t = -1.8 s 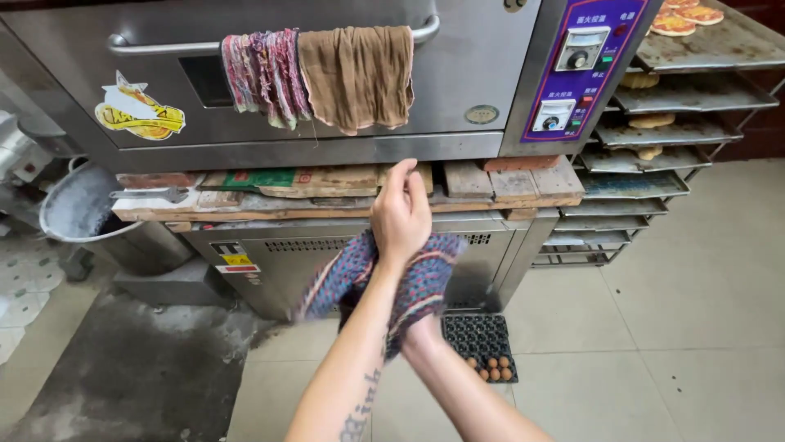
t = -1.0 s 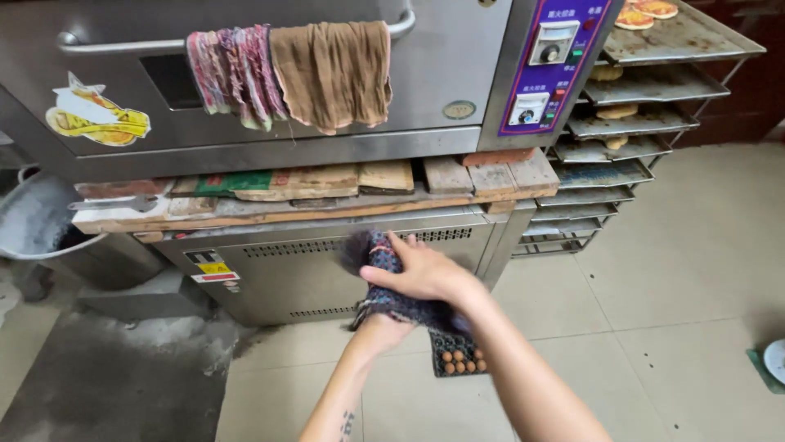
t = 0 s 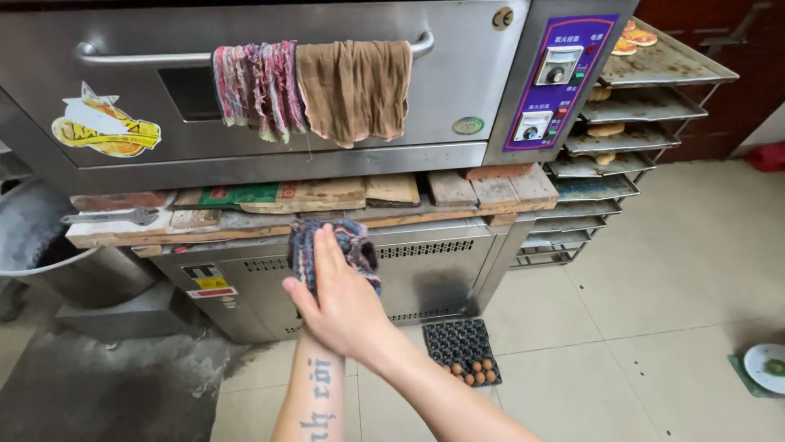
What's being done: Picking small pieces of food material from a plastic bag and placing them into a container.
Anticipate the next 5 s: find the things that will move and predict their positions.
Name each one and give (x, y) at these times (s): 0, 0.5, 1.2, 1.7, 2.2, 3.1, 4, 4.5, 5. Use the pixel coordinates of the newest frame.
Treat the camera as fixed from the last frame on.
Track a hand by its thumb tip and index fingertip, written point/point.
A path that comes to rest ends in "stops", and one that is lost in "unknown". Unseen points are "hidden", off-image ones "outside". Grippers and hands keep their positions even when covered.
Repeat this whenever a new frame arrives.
blue striped knitted cloth: (336, 255) (317, 284) (265, 214) (86, 47) (230, 96) (137, 29) hidden hidden hidden
left hand: (329, 364)/(317, 335) (299, 321)/(291, 303) (242, 214)/(242, 208) (162, 52)/(148, 47) (215, 55)/(193, 78) (247, 86)/(252, 57) (676, 273)/(676, 261) outside outside
right hand: (289, 285)/(320, 234) (331, 215)/(284, 255) (261, 179)/(269, 230) (292, 122)/(285, 155) (271, 60)/(282, 44) (322, 102)/(336, 73) outside outside outside

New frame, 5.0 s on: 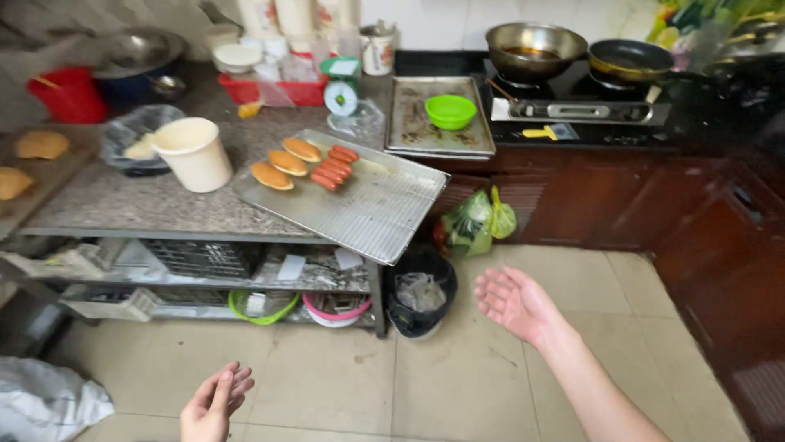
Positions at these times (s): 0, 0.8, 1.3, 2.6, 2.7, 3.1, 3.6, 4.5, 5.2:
white plastic tub: (194, 153) (194, 153) (194, 153) (614, 96) (619, 91) (619, 85) (624, 51) stops
small clump of pale shredded food: hidden hidden hidden hidden hidden (590, 56) (631, 31) (651, 62) (648, 59)
left hand: (226, 371)/(236, 364) (375, 158)/(378, 163) (413, 113)/(415, 119) (573, 73)/(579, 72) (584, 75)/(586, 75) (595, 58)/(595, 59) (630, 28)/(636, 30) (647, 55)/(650, 56) (645, 58)/(646, 57)
right hand: (501, 267)/(486, 271) (579, 168)/(569, 169) (580, 120)/(575, 120) (655, 83)/(652, 91) (661, 81)/(658, 89) (661, 78)/(664, 85) (665, 41)/(664, 48) (651, 67)/(659, 68) (650, 59)/(650, 62)

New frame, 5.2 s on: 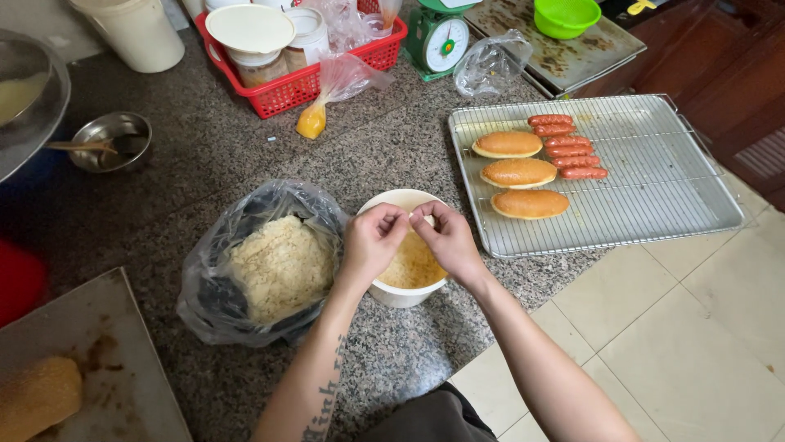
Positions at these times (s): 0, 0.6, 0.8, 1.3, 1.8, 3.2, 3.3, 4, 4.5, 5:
right hand: (411, 214)/(411, 215) (416, 214)/(415, 215) (417, 212)/(417, 213) (414, 213)/(413, 213) (411, 222)/(414, 209) (416, 208)/(414, 212) (413, 210)/(412, 213) (417, 207)/(413, 209) (417, 212)/(415, 212) (413, 217)/(420, 202)

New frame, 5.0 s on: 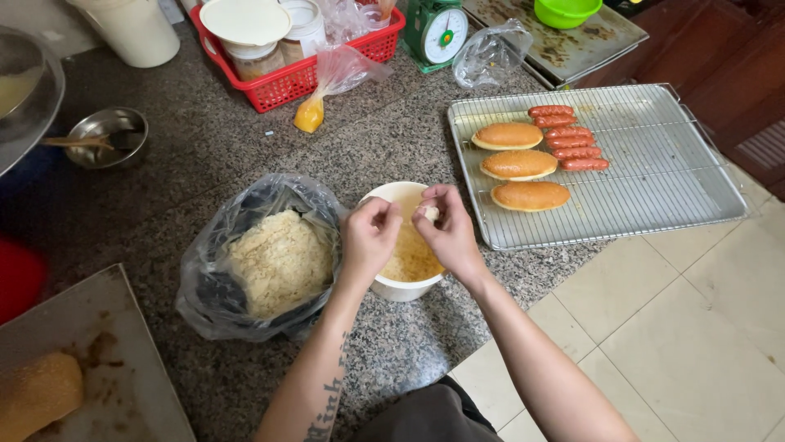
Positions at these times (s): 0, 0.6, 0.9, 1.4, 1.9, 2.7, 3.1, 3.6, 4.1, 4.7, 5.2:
small clump of pale shredded food: (430, 214) (425, 209) (422, 216) (424, 211) (420, 211) (418, 210) (413, 214) (420, 204) (431, 209) (421, 208) (418, 208)
left hand: (399, 210)/(399, 218) (400, 206)/(402, 209) (414, 219)/(415, 213) (399, 207)/(402, 208) (399, 207)/(400, 207) (407, 214)/(406, 216) (401, 209)/(404, 209) (402, 206)/(400, 206) (396, 206)/(398, 206) (394, 202)/(397, 202) (389, 201)/(393, 203)
right hand: (418, 212)/(425, 197) (431, 211)/(426, 188) (424, 225)/(419, 187) (423, 211)/(417, 194) (416, 210)/(412, 211) (420, 203)/(417, 207) (413, 207)/(411, 215) (424, 199)/(419, 202) (414, 212)/(422, 198) (423, 209)/(412, 195) (420, 200)/(413, 203)

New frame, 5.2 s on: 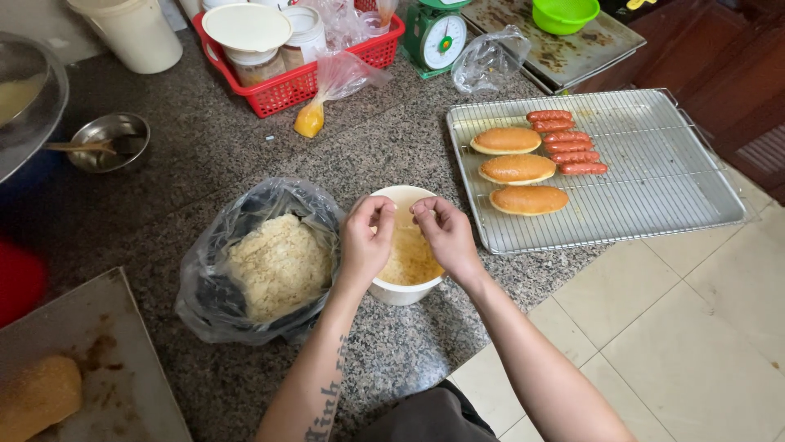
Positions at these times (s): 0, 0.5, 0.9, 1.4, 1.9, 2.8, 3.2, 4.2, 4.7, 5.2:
left hand: (389, 206)/(393, 208) (393, 210)/(396, 212) (404, 216)/(403, 217) (403, 217)/(402, 217) (401, 215)/(401, 215) (407, 216)/(407, 213) (404, 211)/(402, 212) (399, 209)/(401, 209) (398, 210)/(400, 211) (402, 216)/(401, 218)
right hand: (420, 205)/(413, 208) (419, 210)/(414, 209) (412, 214)/(409, 214) (415, 216)/(409, 215) (416, 211)/(408, 215) (420, 214)/(413, 191) (422, 209)/(410, 194) (417, 212)/(408, 209) stops

